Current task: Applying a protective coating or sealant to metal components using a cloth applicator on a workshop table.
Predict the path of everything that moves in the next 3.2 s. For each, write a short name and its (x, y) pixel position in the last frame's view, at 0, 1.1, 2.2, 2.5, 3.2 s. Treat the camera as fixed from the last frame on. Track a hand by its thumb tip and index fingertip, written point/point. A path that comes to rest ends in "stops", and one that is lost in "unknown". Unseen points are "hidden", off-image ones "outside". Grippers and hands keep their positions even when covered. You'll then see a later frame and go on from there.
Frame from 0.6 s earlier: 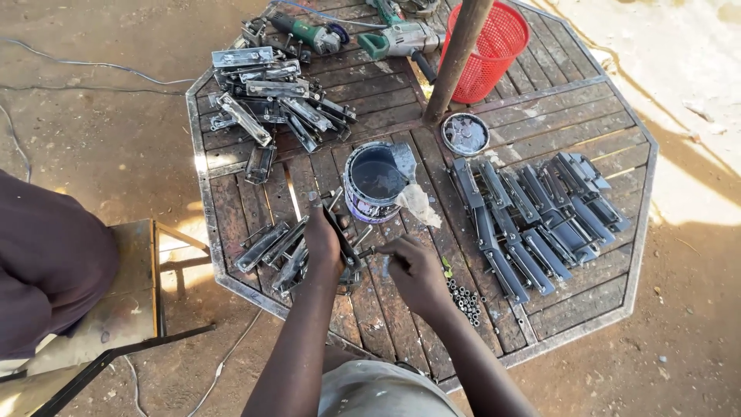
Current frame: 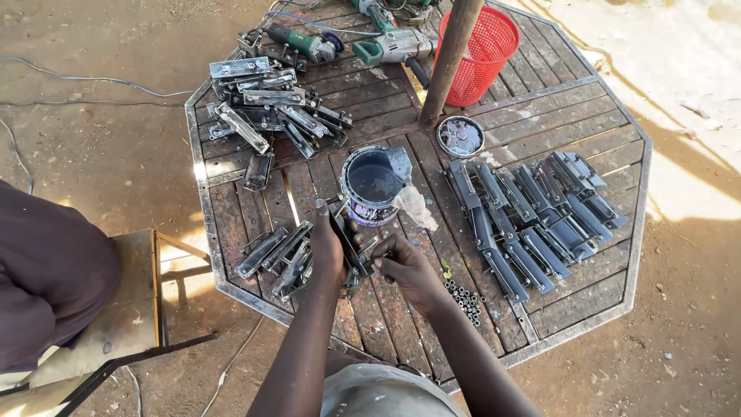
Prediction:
left hand: (319, 205)/(346, 215) (320, 223)/(346, 222) (320, 215)/(346, 215) (321, 219)/(347, 223) (324, 222)/(356, 237)
right hand: (376, 260)/(377, 255) (371, 281)/(374, 272) (374, 289)/(377, 284) (378, 272)/(379, 277) (380, 286)/(381, 281)

